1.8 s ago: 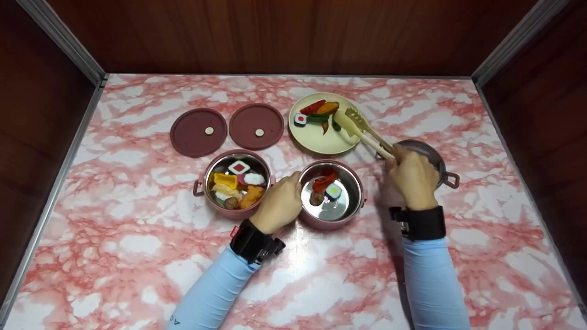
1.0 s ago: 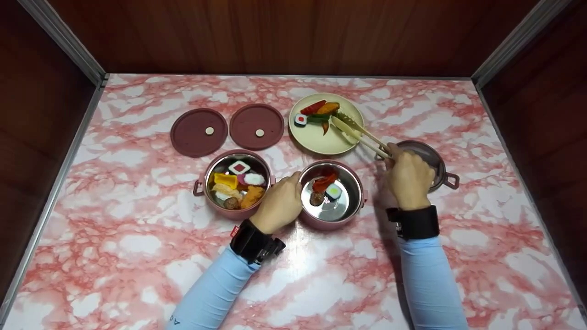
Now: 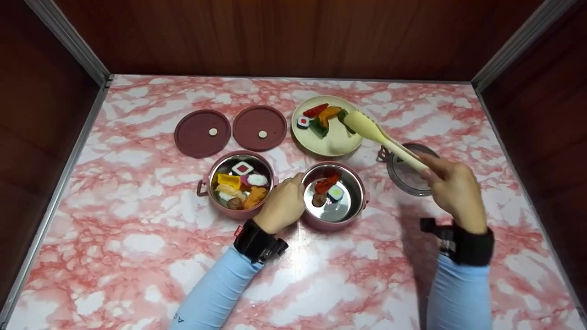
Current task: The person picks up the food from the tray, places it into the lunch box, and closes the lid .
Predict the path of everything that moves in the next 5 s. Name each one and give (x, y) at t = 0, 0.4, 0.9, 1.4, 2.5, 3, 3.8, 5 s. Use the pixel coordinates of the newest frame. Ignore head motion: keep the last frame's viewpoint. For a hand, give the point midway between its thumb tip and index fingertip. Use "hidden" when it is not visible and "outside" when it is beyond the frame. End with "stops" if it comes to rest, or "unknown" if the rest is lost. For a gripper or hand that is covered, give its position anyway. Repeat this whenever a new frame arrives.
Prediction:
pale yellow tongs: (394, 148) (395, 175) (388, 202) (378, 200) (376, 135) (365, 144) (363, 149) (382, 141)
small green vegetable piece: (345, 119) (336, 157) (328, 210) (320, 215) (326, 215) stops
green leafy vegetable piece: (318, 127) (318, 127) (318, 127) (318, 127) (318, 127) (318, 127) (318, 127) (338, 124)
right hand: (425, 159) (433, 182) (422, 197) (408, 193) (399, 144) (385, 150) (383, 152) (406, 150)

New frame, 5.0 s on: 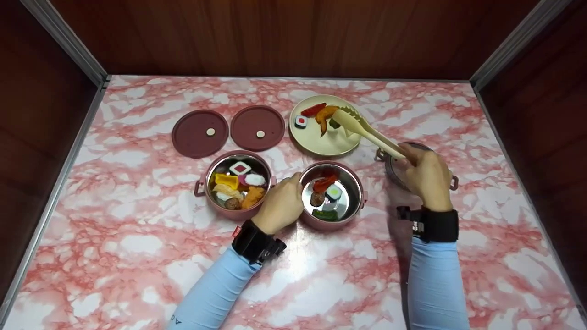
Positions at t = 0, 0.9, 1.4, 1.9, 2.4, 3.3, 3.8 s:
pale yellow tongs: (380, 140) (395, 185) (384, 187) (383, 186) (376, 186) (367, 144) (361, 149)
green leafy vegetable piece: (335, 123) (338, 177) (331, 183) (332, 184) (323, 182) stops
right hand: (404, 149) (430, 190) (415, 190) (416, 188) (405, 186) (387, 152) (379, 156)

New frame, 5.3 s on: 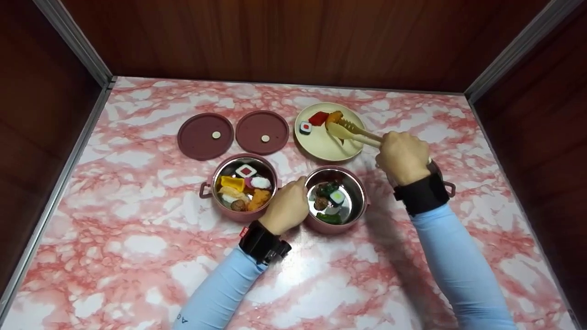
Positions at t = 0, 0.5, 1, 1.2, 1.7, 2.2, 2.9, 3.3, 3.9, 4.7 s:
pale yellow tongs: (367, 138) (374, 139) (382, 145) (384, 145) (391, 146) (397, 147) (407, 189) (396, 205) (402, 197) (387, 208)
orange chicken wing: (333, 118) (332, 122) (329, 129) (329, 132) (335, 139) (340, 136) (338, 186) (335, 214) stops
right hand: (392, 152) (394, 144) (405, 148) (407, 149) (414, 153) (420, 153) (432, 197) (426, 210) (431, 204) (416, 208)

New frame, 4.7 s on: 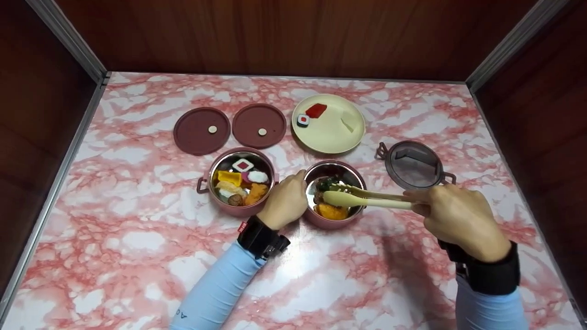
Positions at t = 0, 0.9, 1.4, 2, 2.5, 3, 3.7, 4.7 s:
pale yellow tongs: (385, 200) (387, 136) (385, 139) (374, 144) (369, 147) (374, 147) (402, 167) (389, 182)
pale vegetable slice: (349, 122) (349, 122) (349, 122) (349, 122) (349, 122) (342, 128) (340, 147) (333, 192)
right hand: (415, 200) (417, 148) (408, 151) (394, 154) (387, 154) (397, 154) (433, 171) (427, 173)

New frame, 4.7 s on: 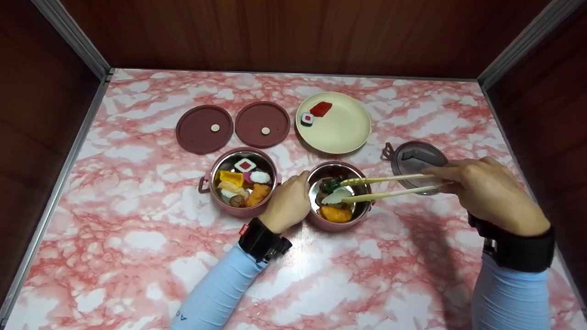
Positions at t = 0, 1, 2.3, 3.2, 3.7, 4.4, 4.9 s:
pale yellow tongs: (394, 185) (394, 182) (352, 121) (360, 127) (384, 152) (381, 180) (375, 180)
sushi roll with red center: (307, 119) (307, 119) (309, 114) (315, 115) (329, 136) (319, 181) (315, 189)
right hand: (435, 177) (430, 174) (375, 120) (387, 132) (418, 161) (417, 170) (402, 171)

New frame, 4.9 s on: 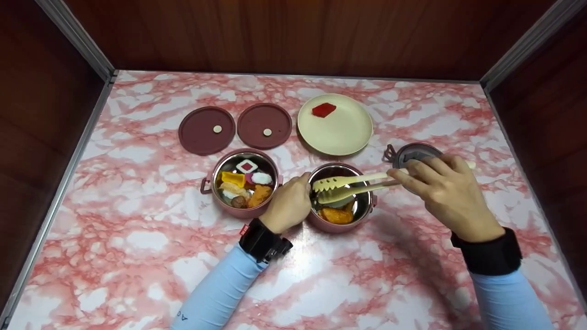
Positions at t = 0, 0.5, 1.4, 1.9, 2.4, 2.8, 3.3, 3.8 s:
pale yellow tongs: (376, 182) (383, 180) (394, 114) (366, 94) (368, 107) (362, 110) (360, 115) (388, 120)
red meat slice: (324, 110) (324, 110) (324, 110) (324, 110) (315, 115) (316, 117) (317, 118) (334, 121)
right hand: (403, 173) (416, 168) (417, 105) (387, 85) (390, 100) (385, 109) (384, 114) (419, 116)

